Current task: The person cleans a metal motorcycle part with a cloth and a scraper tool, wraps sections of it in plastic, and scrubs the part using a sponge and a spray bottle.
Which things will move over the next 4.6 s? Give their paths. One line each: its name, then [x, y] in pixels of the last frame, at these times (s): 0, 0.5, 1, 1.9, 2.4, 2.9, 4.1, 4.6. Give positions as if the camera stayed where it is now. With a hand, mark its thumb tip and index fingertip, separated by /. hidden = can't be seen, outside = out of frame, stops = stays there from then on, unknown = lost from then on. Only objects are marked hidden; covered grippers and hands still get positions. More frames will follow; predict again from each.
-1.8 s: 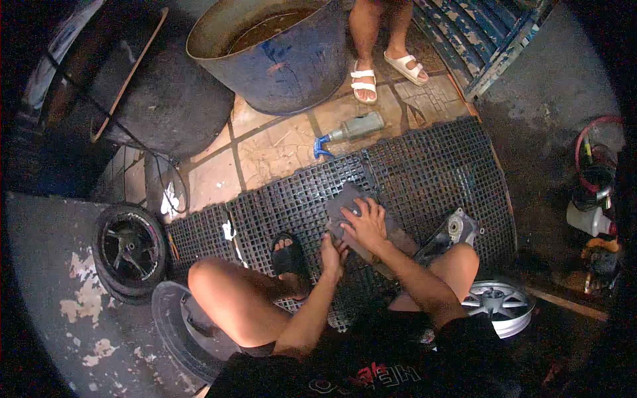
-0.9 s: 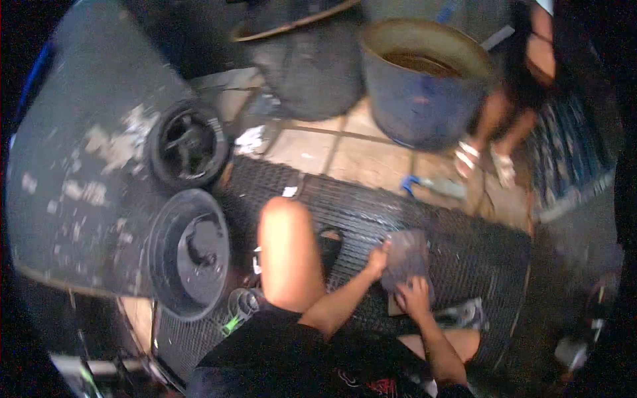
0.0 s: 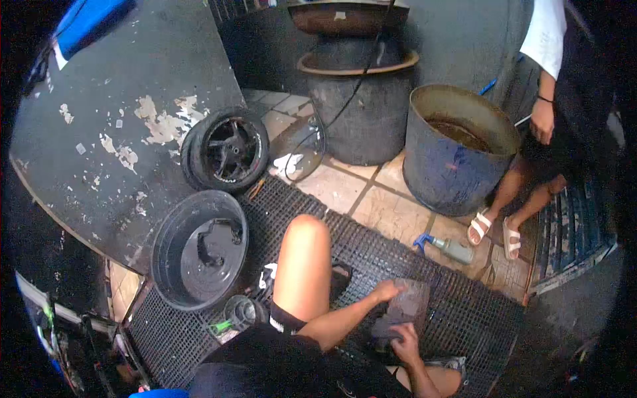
dark gray sandpaper sheet: [395, 313] [414, 269] outside hidden hidden hidden hidden hidden
low wooden block stool: [411, 306] [411, 306] [411, 306] [414, 323] [409, 334] hidden hidden hidden
left hand: [411, 286]/[401, 290] [391, 271]/[428, 279] [476, 182]/[477, 164] [431, 302]/[428, 277] [397, 327]/[410, 312] [392, 331]/[394, 323] [545, 287]/[553, 268] [544, 256]/[543, 239]
right hand: [391, 340]/[394, 329] [448, 323]/[446, 312] [457, 341]/[456, 333] [395, 334]/[414, 331] [405, 338]/[410, 341] [416, 328]/[422, 329] unknown

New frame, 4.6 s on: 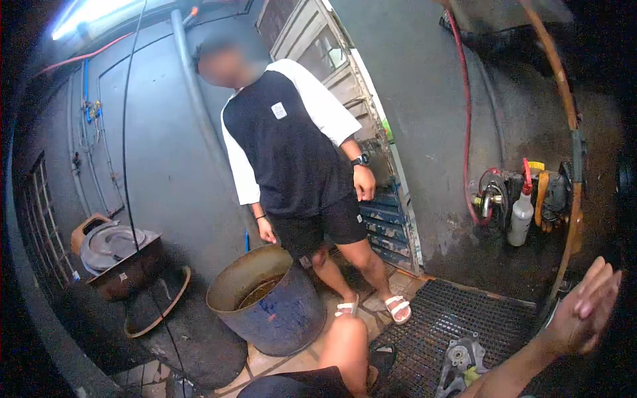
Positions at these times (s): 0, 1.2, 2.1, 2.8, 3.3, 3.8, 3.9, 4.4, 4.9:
silver motorcycle swingarm: [462, 368] [464, 373] [460, 344] [457, 347] [459, 342] [448, 349] [447, 356] stops
left hand: [360, 272]/[349, 268] [457, 367]/[458, 360] [453, 336]/[455, 329] [443, 343]/[448, 336] [444, 345]/[449, 341] [436, 354]/[434, 353] [446, 359]/[450, 357] [450, 372]/[468, 366] [446, 372]/[451, 375]

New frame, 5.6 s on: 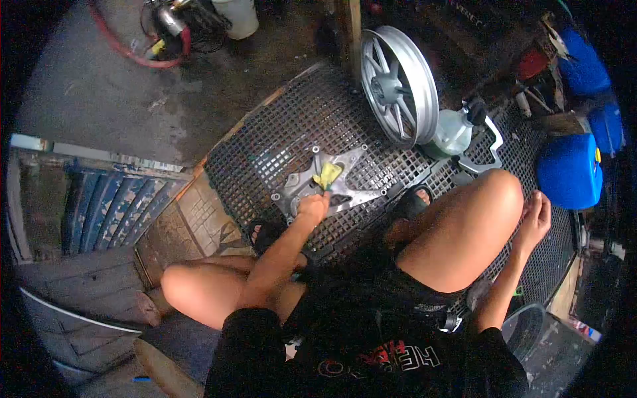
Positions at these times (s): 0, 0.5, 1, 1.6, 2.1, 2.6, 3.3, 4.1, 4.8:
spray bottle with blue trigger: hidden hidden hidden hidden [250, 307] [250, 307] hidden hidden [256, 202]
small dark sandpaper piece: hidden hidden hidden hidden hidden [359, 150] [310, 147] [296, 157] [268, 178]
left hand: [326, 203]/[324, 195] [313, 193]/[314, 189] [275, 171]/[273, 174] [198, 111]/[192, 108] [162, 276]/[159, 272] [272, 321]/[268, 324] [264, 309]/[259, 306] [231, 260]/[221, 256] [262, 204]/[261, 196]
right hand: [539, 194]/[532, 192] [442, 189]/[445, 186] [362, 142]/[360, 143] [394, 180]/[395, 173] [394, 162]/[398, 154] [352, 154]/[352, 144] [303, 149]/[303, 143] [287, 159]/[288, 154] [268, 173]/[260, 171]

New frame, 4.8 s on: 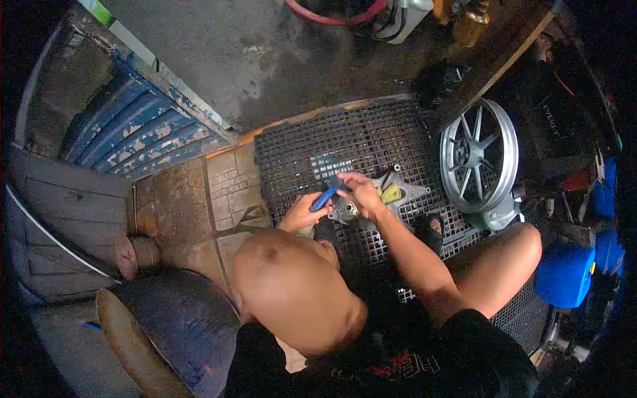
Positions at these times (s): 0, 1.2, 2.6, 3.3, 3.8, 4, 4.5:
spray bottle with blue trigger: [320, 204] [324, 218] [353, 222] [351, 215] [363, 218] [364, 219] [355, 233]
small dark sandpaper piece: [344, 186] [363, 189] [390, 215] [420, 187] [437, 198] [438, 202] [408, 211]
left hand: [331, 210]/[330, 200] [334, 223]/[327, 220] [359, 228]/[354, 221] [356, 220]/[351, 214] [368, 224]/[361, 220] [369, 226]/[362, 222] [359, 243]/[352, 237]
right hand: [346, 181]/[338, 176] [367, 191]/[360, 182] [395, 210]/[392, 205] [421, 187]/[419, 180] [439, 200]/[438, 191] [441, 204]/[439, 196] [413, 218]/[409, 208]

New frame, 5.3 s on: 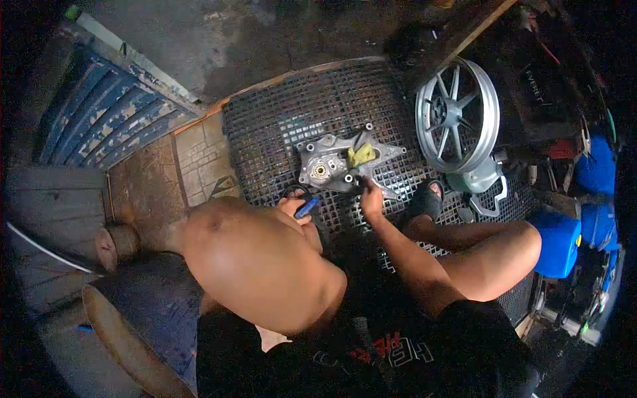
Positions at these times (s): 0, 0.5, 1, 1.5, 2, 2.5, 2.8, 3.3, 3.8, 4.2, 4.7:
spray bottle with blue trigger: [304, 210] [282, 208] [276, 196] [277, 171] [310, 164] [328, 174] [333, 184] [335, 182] [339, 185] [336, 188] [329, 182]
small dark sandpaper piece: [362, 183] [355, 184] [363, 172] [368, 166] [374, 163] [385, 171] [377, 168] [388, 174] [391, 176] [385, 173] [352, 160]
left hand: [309, 215]/[303, 209] [274, 214]/[268, 211] [285, 203]/[279, 201] [288, 176]/[283, 179] [319, 173]/[312, 169] [337, 182]/[328, 176] [340, 193]/[334, 186] [344, 190]/[336, 183] [346, 193]/[339, 186] [343, 195]/[337, 185] [335, 188]/[328, 180]
right hand: [367, 189]/[364, 178] [355, 191]/[352, 181] [370, 179]/[365, 168] [369, 173]/[363, 160] [376, 168]/[372, 158] [388, 175]/[385, 163] [379, 169]/[375, 162] [391, 180]/[391, 168] [393, 182]/[393, 173] [388, 179]/[387, 170] [357, 163]/[351, 154]

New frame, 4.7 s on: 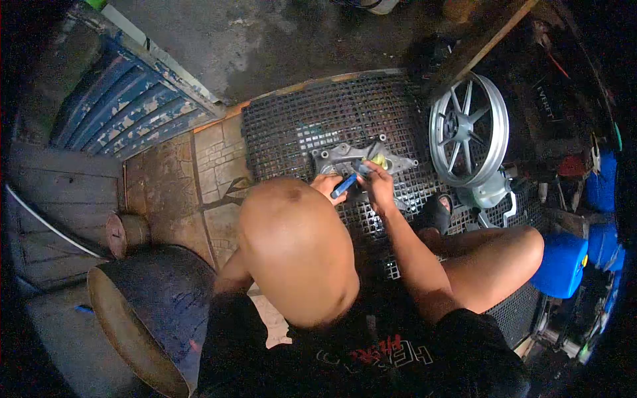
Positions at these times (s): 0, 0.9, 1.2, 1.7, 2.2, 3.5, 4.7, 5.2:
spray bottle with blue trigger: [340, 189] [318, 186] [259, 174] [262, 137] stops
silver motorcycle swingarm: [362, 167] [362, 167] [362, 167] [362, 167] [362, 167] [372, 166] [369, 153] [376, 155]
small dark sandpaper piece: [364, 169] [339, 161] [339, 155] [339, 151] [361, 147] [391, 144] [378, 142] [387, 137]
left hand: [346, 194]/[340, 186] [326, 193]/[320, 182] [271, 174]/[266, 160] [246, 139]/[222, 124] [286, 170]/[282, 146] [360, 171]/[355, 114] [357, 170]/[351, 115] [363, 174]/[360, 119]
right hand: [369, 172]/[364, 163] [344, 158]/[341, 154] [342, 157]/[338, 153] [342, 154]/[338, 146] [365, 150]/[361, 143] [395, 156]/[387, 146] [395, 169]/[388, 138] [401, 157]/[403, 134]

